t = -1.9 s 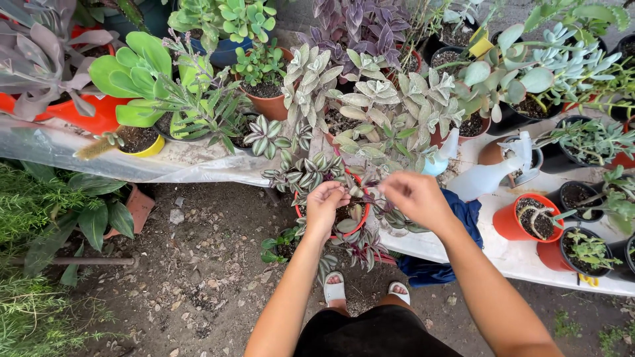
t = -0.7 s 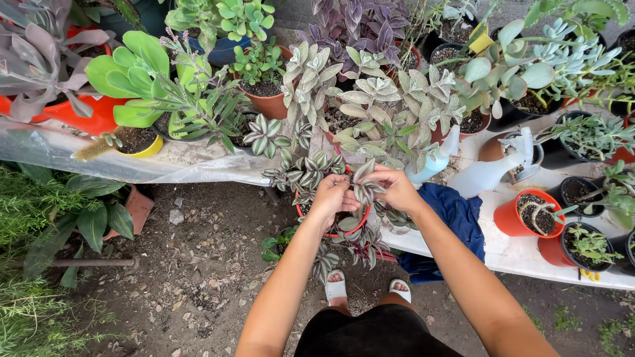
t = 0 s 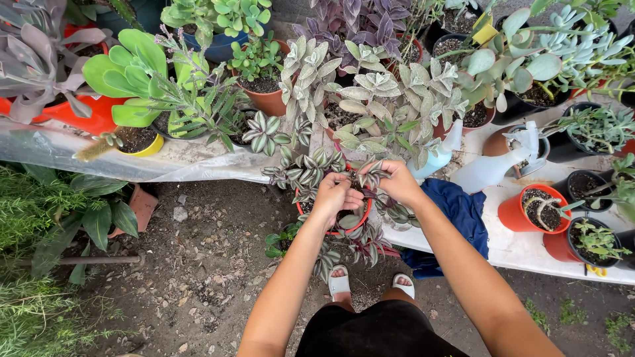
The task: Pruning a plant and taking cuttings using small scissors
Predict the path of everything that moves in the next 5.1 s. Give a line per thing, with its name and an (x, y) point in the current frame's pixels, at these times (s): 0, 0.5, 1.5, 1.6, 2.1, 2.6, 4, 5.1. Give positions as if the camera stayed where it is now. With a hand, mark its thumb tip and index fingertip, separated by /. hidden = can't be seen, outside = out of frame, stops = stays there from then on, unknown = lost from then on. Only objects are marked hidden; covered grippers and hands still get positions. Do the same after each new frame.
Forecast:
striped tradescantia cutting: (370, 177) (378, 175) (378, 176) (377, 176) (375, 179) (366, 182) (359, 192) (361, 184)
left hand: (348, 182)/(348, 179) (352, 208)/(355, 190) (351, 206)/(352, 192) (351, 205)/(353, 194) (350, 205)/(350, 197) (353, 206)/(352, 193) (344, 221)/(342, 217) (349, 204)/(349, 193)
right hand: (363, 184)/(361, 171) (381, 182)/(372, 175) (377, 184)/(369, 176) (376, 184)/(369, 176) (378, 186)/(367, 179) (376, 186)/(367, 185) (375, 194)/(356, 190) (371, 191)/(360, 186)

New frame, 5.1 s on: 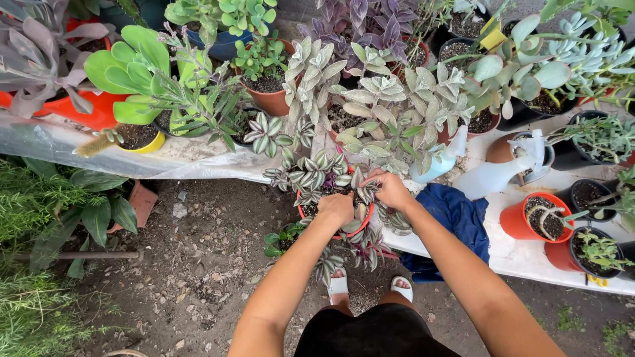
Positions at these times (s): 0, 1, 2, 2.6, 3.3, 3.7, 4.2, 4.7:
left hand: (349, 205)/(349, 193) (346, 204)/(345, 180) (347, 209)/(348, 197) (347, 191)/(343, 177) (351, 169)/(348, 170) (353, 173)/(348, 171) (296, 199)/(295, 198) (229, 332)/(218, 331)
right hand: (371, 193)/(360, 187) (363, 181)/(365, 179) (362, 179)/(364, 177) (354, 176)/(351, 171) (363, 176)/(360, 171) (360, 175)/(361, 176) (352, 175)/(355, 176) (332, 189)/(338, 184)

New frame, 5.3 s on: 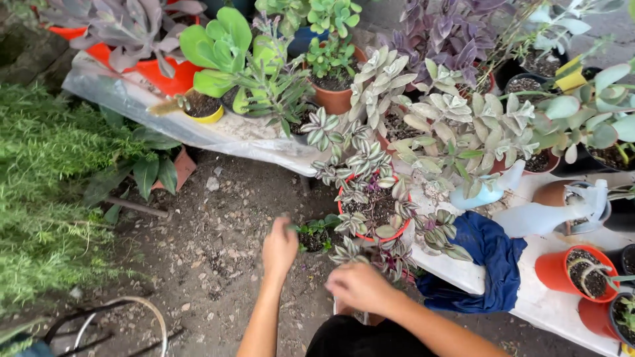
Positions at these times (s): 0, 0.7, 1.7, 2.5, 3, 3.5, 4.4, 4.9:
left hand: (289, 230)/(290, 220) (346, 205)/(323, 186) (353, 193)/(355, 184) (353, 199)/(348, 179) (357, 203)/(344, 193) (365, 193)/(356, 176) (357, 189)/(359, 173) (352, 196)/(350, 179)
right hand: (328, 284)/(331, 292) (399, 267)/(392, 258) (364, 180)/(361, 174) (364, 198)/(364, 198) (372, 196)/(366, 193) (378, 202)/(374, 190) (382, 197)/(378, 189) (368, 197)/(366, 195)

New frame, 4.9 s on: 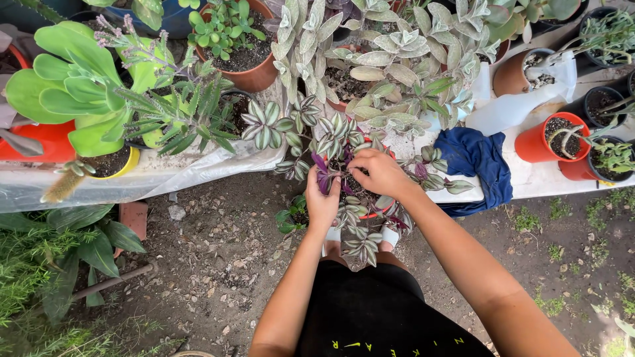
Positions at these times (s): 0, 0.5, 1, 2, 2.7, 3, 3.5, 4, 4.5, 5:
tradescantia sprig with purple undersides: (325, 174) (332, 180) (330, 160) (318, 156) (323, 157) (331, 158) (324, 152) (316, 151) stops
left hand: (335, 180)/(325, 163) (339, 185)/(329, 167) (339, 168)/(330, 149) (332, 166)/(324, 148) (329, 166)/(304, 146) (361, 174)/(356, 167) (360, 172)/(356, 170) (348, 172)/(349, 172) (342, 176)/(341, 177) (349, 176)/(348, 177)
right hand: (351, 171)/(347, 169) (354, 159)/(351, 159) (329, 249)/(319, 247) (361, 165)/(359, 162) (370, 167)/(367, 160) (367, 165)/(359, 158) (372, 165)/(365, 157) (460, 249)/(461, 256) (426, 237)/(423, 242) (358, 166)/(352, 161)

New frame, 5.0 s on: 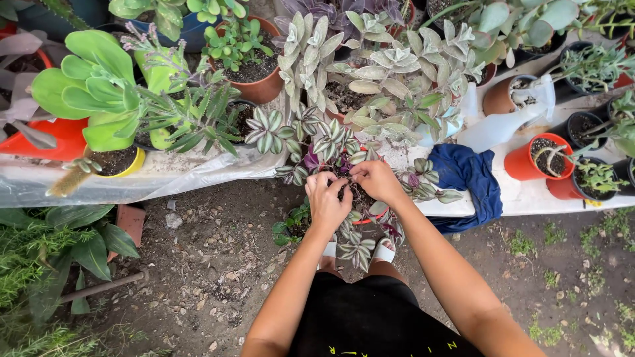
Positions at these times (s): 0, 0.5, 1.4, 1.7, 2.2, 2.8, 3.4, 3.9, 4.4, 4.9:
tradescantia sprig with purple undersides: (316, 164) (316, 161) (322, 164) (330, 171) (338, 173) (331, 164) (324, 167) (331, 182) (333, 192) (317, 192)
left hand: (346, 187)/(345, 187) (346, 184)/(343, 182) (288, 210)/(275, 190) (340, 200)/(341, 193) (347, 195)/(332, 177) (332, 173)/(331, 153) (330, 183)/(326, 155) (331, 195)/(337, 185) (328, 197)/(332, 197) (317, 189)/(320, 183)
right hand: (355, 178)/(350, 174) (355, 177)/(348, 168) (356, 178)/(350, 169) (358, 177)/(350, 169) (359, 180)/(350, 176) (347, 177)/(342, 168) (349, 172)/(347, 165) (348, 175)/(342, 163) (353, 182)/(351, 175) (359, 166)/(356, 173)

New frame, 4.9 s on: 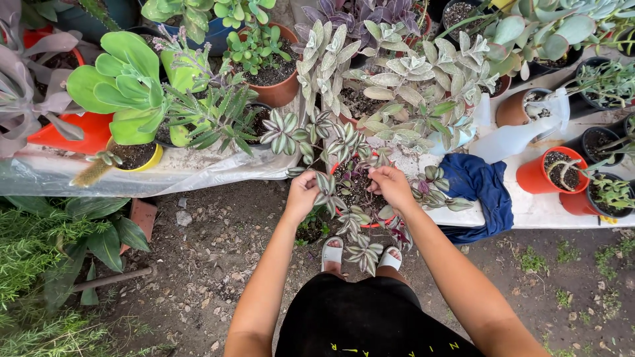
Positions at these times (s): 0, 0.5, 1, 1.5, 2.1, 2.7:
tradescantia sprig with purple undersides: (328, 191) (325, 194) (324, 168) stops
left hand: (328, 189)/(331, 183) (328, 198)/(322, 187) (322, 170)/(317, 157) (326, 174)/(325, 167) (348, 197)/(346, 196) (337, 206)/(339, 201)
right hand: (370, 169)/(367, 176) (378, 182)/(380, 173) (360, 188)/(357, 180) (354, 190)/(356, 186) (356, 198)/(358, 195) (346, 196)/(345, 190)

